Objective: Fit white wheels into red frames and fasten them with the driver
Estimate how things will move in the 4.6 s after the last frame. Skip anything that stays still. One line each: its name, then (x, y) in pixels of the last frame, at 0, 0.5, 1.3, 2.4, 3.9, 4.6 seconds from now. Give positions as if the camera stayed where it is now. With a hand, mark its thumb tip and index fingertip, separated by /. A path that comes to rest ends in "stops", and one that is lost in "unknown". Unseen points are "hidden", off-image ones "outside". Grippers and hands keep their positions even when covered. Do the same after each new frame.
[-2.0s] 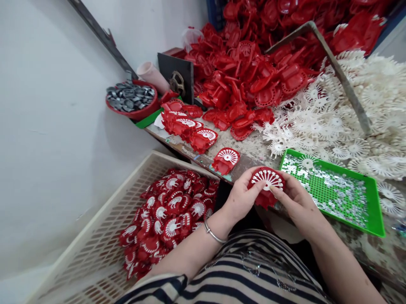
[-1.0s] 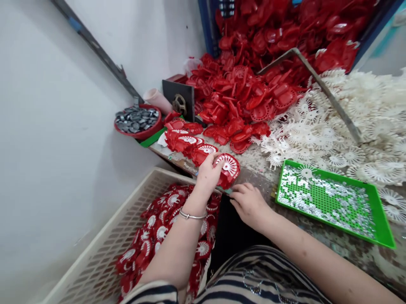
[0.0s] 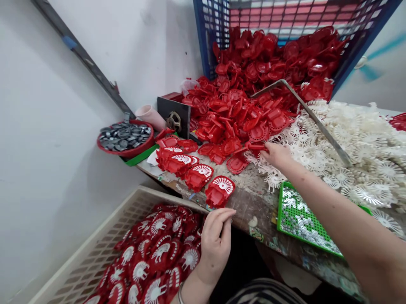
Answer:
red plastic frame: (256, 148) (317, 167) hidden (295, 245) (283, 241) (275, 238)
white spoked wheel: hidden hidden hidden (288, 223) (280, 232) (273, 229)
left hand: (228, 219)/(237, 214) (265, 223)/(272, 220) unknown
right hand: (262, 152)/(264, 153) (317, 172)/(316, 173) (337, 196)/(323, 190) (311, 232)/(297, 224) (287, 237)/(281, 219) (281, 237)/(273, 220)

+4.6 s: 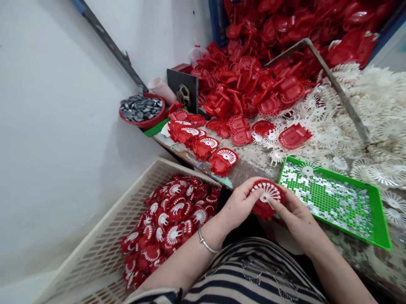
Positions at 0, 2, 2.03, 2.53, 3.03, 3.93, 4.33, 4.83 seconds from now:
red plastic frame: (266, 198) (224, 162) stops
red plastic frame: (294, 136) (265, 171) (264, 172) (266, 189) (272, 193) (276, 203) (273, 206) (278, 201)
white spoked wheel: (266, 193) (229, 157) stops
white spoked wheel: hidden hidden hidden hidden (346, 179) (279, 189) (280, 192) (282, 195)
left hand: (262, 186)/(267, 178) (268, 166)/(268, 162) (268, 168)/(268, 164) (269, 186)/(269, 179) (275, 190)/(276, 182) (268, 178)/(286, 191) (279, 187)/(283, 191) (280, 196)/(282, 184)
right hand: (271, 197)/(268, 186) (337, 173)/(332, 170) (348, 172)/(344, 170) (364, 168)/(369, 166) (333, 177)/(341, 164) (290, 196)/(274, 185) (284, 202)/(269, 190) (286, 203)/(283, 187)

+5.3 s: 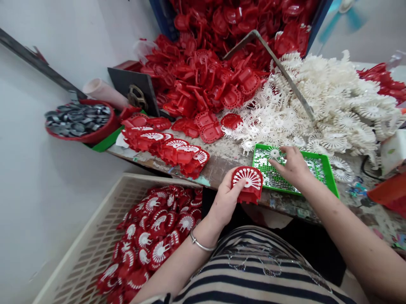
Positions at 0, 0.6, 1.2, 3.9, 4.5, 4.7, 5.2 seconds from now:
red plastic frame: (247, 184) (246, 186) (240, 192) (273, 210) stops
white spoked wheel: (247, 179) (246, 180) (240, 185) hidden hidden hidden hidden
white wheel with two prongs: (274, 153) (268, 155) hidden (278, 206) stops
orange electric screwdriver: (389, 190) (389, 190) (389, 190) hidden (381, 137) (371, 136) (370, 136)
left hand: (246, 177)/(243, 169) (243, 175)/(243, 170) (239, 182)/(237, 175) (276, 201)/(272, 194) (277, 204)/(273, 198) stops
right hand: (269, 160)/(277, 149) (266, 160)/(272, 153) (264, 163)/(265, 154) unknown

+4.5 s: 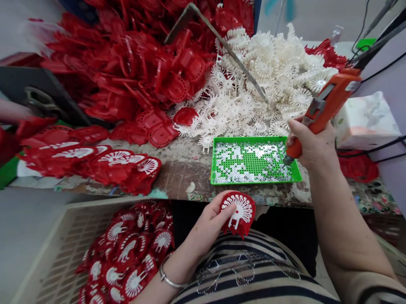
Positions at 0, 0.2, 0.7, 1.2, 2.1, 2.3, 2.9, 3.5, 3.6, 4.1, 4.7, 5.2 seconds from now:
red plastic frame: (238, 213) (238, 212) (239, 210) (239, 211) (244, 235) (243, 236) (243, 238) (242, 245) (243, 246) (249, 248) (243, 248) (244, 250)
white wheel with two prongs: (239, 209) (239, 208) (239, 206) (239, 207) (245, 231) (244, 232) (244, 234) (243, 240) (244, 241) (249, 244) (244, 246) (245, 248)
orange electric screwdriver: (324, 108) (312, 108) (310, 109) (318, 105) (311, 152) (310, 156) (305, 157) (292, 159) (290, 159) (345, 188) hidden hidden
left hand: (238, 203)/(237, 196) (239, 202)/(238, 195) (240, 201)/(240, 194) (240, 202)/(239, 195) (241, 230)/(249, 216) (239, 231)/(245, 215) (239, 234)/(246, 218) (240, 238)/(245, 220) (240, 239)/(246, 221) (246, 244)/(253, 227) (241, 248)/(252, 232) (241, 250)/(252, 231)
right hand: (288, 121)/(296, 123) (282, 121)/(290, 122) (282, 122)/(289, 125) (286, 119)/(294, 121) (242, 189)/(259, 176) (240, 192)/(257, 178) (241, 197)/(254, 179) (239, 204)/(256, 186) (238, 205)/(253, 185) (243, 192)/(258, 182) (248, 228)/(275, 205) (245, 206)/(265, 202)

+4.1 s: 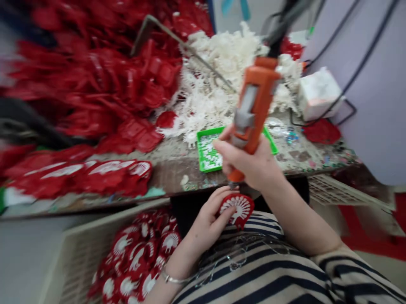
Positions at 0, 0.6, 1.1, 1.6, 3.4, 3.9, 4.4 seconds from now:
red plastic frame: (237, 209) (229, 208) (231, 210) (231, 210) (223, 203) stops
white wheel with two prongs: (237, 207) (230, 206) (231, 208) (231, 208) (221, 199) stops
orange electric screwdriver: (252, 117) (268, 122) (266, 123) (264, 122) (245, 119) (253, 137) (251, 141)
left hand: (233, 207)/(238, 194) (229, 209)/(234, 194) (229, 210)/(235, 194) (229, 209)/(235, 193) (222, 192)/(222, 184) (218, 189)/(220, 186) (219, 190)/(221, 189)
right hand: (204, 146)/(220, 143) (193, 148)/(219, 141) (199, 146)/(215, 143) (193, 147)/(215, 145) (188, 161)/(206, 160) (197, 149)/(213, 148) (196, 152)/(208, 151)

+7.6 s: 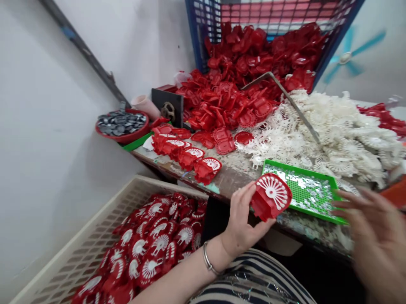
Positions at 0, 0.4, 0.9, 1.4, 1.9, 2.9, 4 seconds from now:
red plastic frame: (270, 197) (283, 217) (254, 208) (239, 207) (233, 205) (237, 207) (235, 202)
white spoked wheel: (273, 191) (285, 209) (255, 202) (240, 202) (234, 200) (238, 202) (235, 197)
left hand: (271, 219)/(254, 186) (274, 225)/(259, 185) (253, 200)/(251, 191) (241, 202)/(241, 192) (237, 200)/(238, 193) (241, 202)/(240, 194) (238, 197)/(238, 192)
right hand: (323, 213)/(333, 191) (282, 208)/(278, 198) (286, 179)/(283, 180) (256, 163)/(259, 160) (253, 161)/(257, 162) unknown

